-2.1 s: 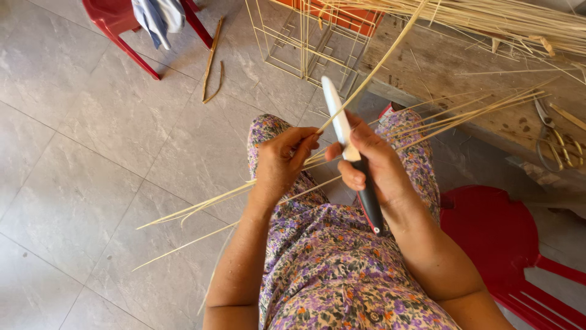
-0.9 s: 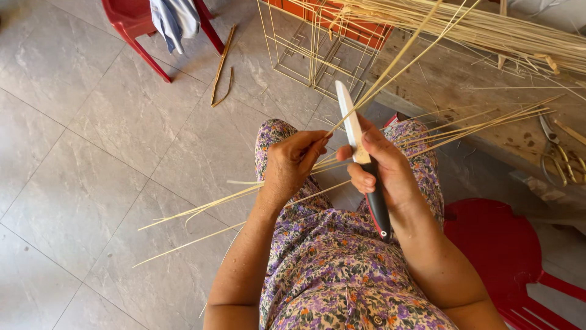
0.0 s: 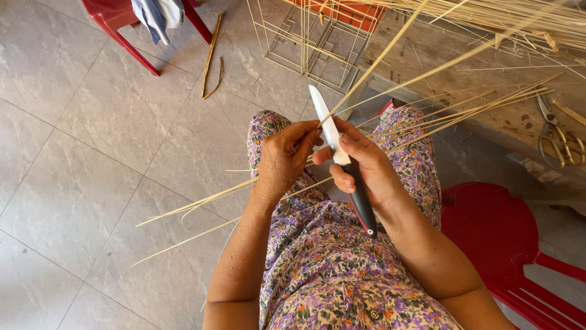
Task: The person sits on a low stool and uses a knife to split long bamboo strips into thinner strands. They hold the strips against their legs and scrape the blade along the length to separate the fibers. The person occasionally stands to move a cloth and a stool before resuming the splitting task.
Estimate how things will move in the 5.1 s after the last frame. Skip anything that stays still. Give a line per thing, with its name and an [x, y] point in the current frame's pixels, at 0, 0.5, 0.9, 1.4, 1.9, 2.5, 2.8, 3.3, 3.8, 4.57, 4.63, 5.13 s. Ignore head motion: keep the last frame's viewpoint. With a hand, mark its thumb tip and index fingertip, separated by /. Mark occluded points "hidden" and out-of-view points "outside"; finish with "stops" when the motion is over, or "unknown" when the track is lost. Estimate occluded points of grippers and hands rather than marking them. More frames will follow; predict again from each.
knife with black and red handle: [344, 162] [346, 160] [335, 163] [332, 162] [332, 202] [326, 213] [363, 193] [510, 180] outside [433, 183] [434, 168] [534, 114]
single long bamboo strip: [421, 76] [499, 142] [503, 151] [492, 163] [478, 159] [471, 156] [465, 126] [454, 180] [529, 254] [461, 154] [458, 142] [467, 164]
small bunch of split bamboo strands: [313, 159] [313, 159] [313, 159] [313, 159] [313, 159] [313, 159] [313, 159] [313, 159] [313, 159] [409, 148] [413, 151] [497, 83]
left hand: [316, 133]/[319, 121] [311, 133]/[315, 127] [306, 130]/[307, 127] [316, 131]/[313, 134] [319, 153]/[315, 146] [341, 187]/[337, 178] [304, 175]/[302, 173] [279, 178]/[277, 172] [330, 177]/[312, 135] [316, 171]/[312, 171] [309, 170]/[311, 168] [259, 127]/[285, 113]
right hand: [346, 135]/[325, 118] [349, 134]/[329, 119] [337, 137]/[319, 124] [330, 138]/[320, 129] [310, 181]/[299, 177] [306, 193]/[300, 196] [352, 184]/[338, 169] [534, 155]/[522, 144] outside [453, 152]/[420, 142] [456, 143]/[419, 131] [572, 94]/[527, 75]

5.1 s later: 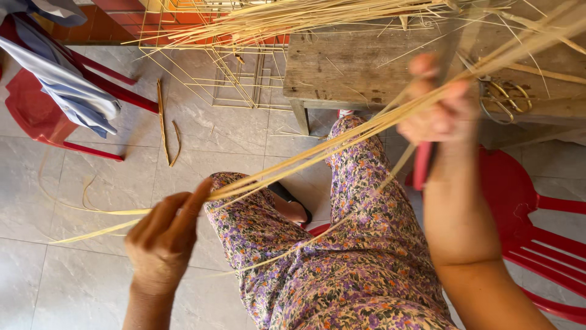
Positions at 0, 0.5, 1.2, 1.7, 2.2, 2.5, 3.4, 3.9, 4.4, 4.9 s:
knife with black and red handle: [435, 110] [554, 116] [518, 111] outside outside [540, 113] [363, 120] [299, 164] [335, 148] [305, 143]
single long bamboo strip: [394, 172] [467, 96] [479, 101] [572, 95] outside [495, 79] [262, 161] [273, 175] [284, 187] [246, 180]
small bunch of split bamboo strands: [325, 148] [359, 60] [384, 50] [390, 58] [359, 51] stops
left hand: [191, 196]/[207, 178] [251, 71]/[267, 49] [279, 49]/[277, 31] [295, 71]/[282, 39] [295, 78]/[286, 39] [294, 78]/[290, 45] [177, 206]/[193, 190] [250, 204]/[248, 187] [267, 213]/[276, 207] [233, 205]/[236, 188]
right hand: [461, 84]/[416, 76] outside/[575, 37] [520, 83]/[505, 76] outside outside [574, 86]/[562, 81] [353, 102]/[354, 99] [282, 163]/[283, 162] [320, 140]/[320, 141] [292, 134]/[281, 126]

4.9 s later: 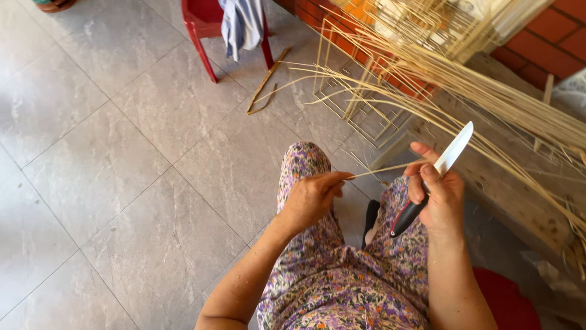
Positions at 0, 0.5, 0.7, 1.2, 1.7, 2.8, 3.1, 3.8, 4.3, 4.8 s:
knife with black and red handle: [433, 179] [344, 91] [321, 72] [292, 78] outside outside outside outside outside outside
single long bamboo strip: [362, 174] [312, 115] [295, 99] [271, 111] [147, 29] outside outside outside outside outside
left hand: [337, 186]/[350, 175] [304, 130]/[307, 124] [291, 116]/[295, 112] [272, 122]/[270, 120] outside/[171, 1] outside outside outside outside outside
right hand: [430, 165]/[420, 154] [331, 81]/[327, 88] [304, 66]/[304, 76] [276, 82]/[281, 90] outside outside outside outside outside outside

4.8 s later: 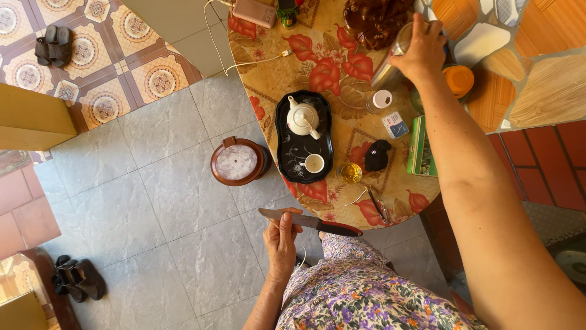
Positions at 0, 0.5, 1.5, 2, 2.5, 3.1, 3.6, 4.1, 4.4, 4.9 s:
knife with black and red handle: [312, 222] [328, 233] outside outside outside outside outside outside outside outside
single long bamboo strip: [301, 257] [292, 217] outside outside outside outside outside outside outside outside
tall jar with metal lid: [398, 55] [510, 124] [510, 124] hidden hidden hidden hidden hidden hidden hidden
left hand: [284, 215]/[297, 214] [306, 217]/[315, 219] outside outside outside outside outside outside outside outside
right hand: [391, 63]/[416, 15] [394, 152]/[408, 141] outside outside outside outside outside outside outside outside

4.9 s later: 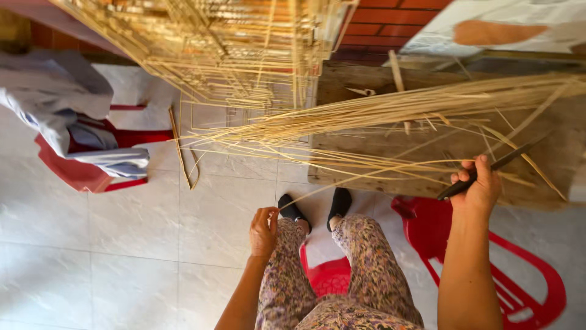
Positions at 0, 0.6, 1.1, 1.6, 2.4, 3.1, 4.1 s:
knife with black and red handle: [490, 168] [431, 133] [441, 159] [425, 180] [306, 178] [273, 159] [279, 139]
single long bamboo strip: [343, 182] [299, 169] [298, 174] [329, 190] [230, 214] [196, 188] [166, 119]
light blue shirt: [64, 115] [64, 115] [64, 115] [64, 115] [64, 115] [64, 115] [94, 110]
left hand: [276, 212]/[276, 211] [274, 206]/[273, 204] [259, 209]/[258, 206] [299, 215]/[297, 207] [251, 212]/[251, 198] [222, 188]/[221, 176] [86, 118]/[81, 118]
right hand: [485, 156]/[480, 162] [433, 123]/[428, 130] [449, 146]/[443, 151] [425, 169]/[420, 175] [300, 182]/[299, 182] [268, 167]/[268, 166] [279, 132]/[279, 133]

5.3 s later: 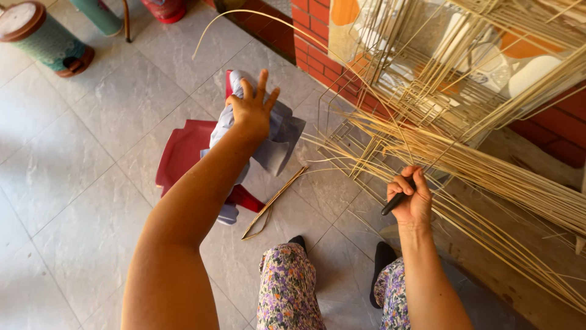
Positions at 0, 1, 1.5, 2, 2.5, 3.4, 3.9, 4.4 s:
knife with black and red handle: [417, 181] [444, 207] [430, 219] [415, 234] [444, 246] outside outside outside
single long bamboo strip: [320, 48] [305, 5] [133, 153] [379, 252] [394, 223] [431, 151] [524, 160] [488, 156]
light blue shirt: [256, 128] [110, 121] [113, 77] outside outside outside [530, 27] outside
dark red plastic chair: [190, 160] [225, 144] stops
left hand: [264, 116]/[279, 88] [65, 22]/outside outside outside outside outside outside [517, 23]/[490, 1]
right hand: [422, 170]/[418, 171] [456, 195]/[452, 195] [414, 226]/[412, 228] [401, 241]/[399, 245] [434, 261]/[433, 263] outside outside outside

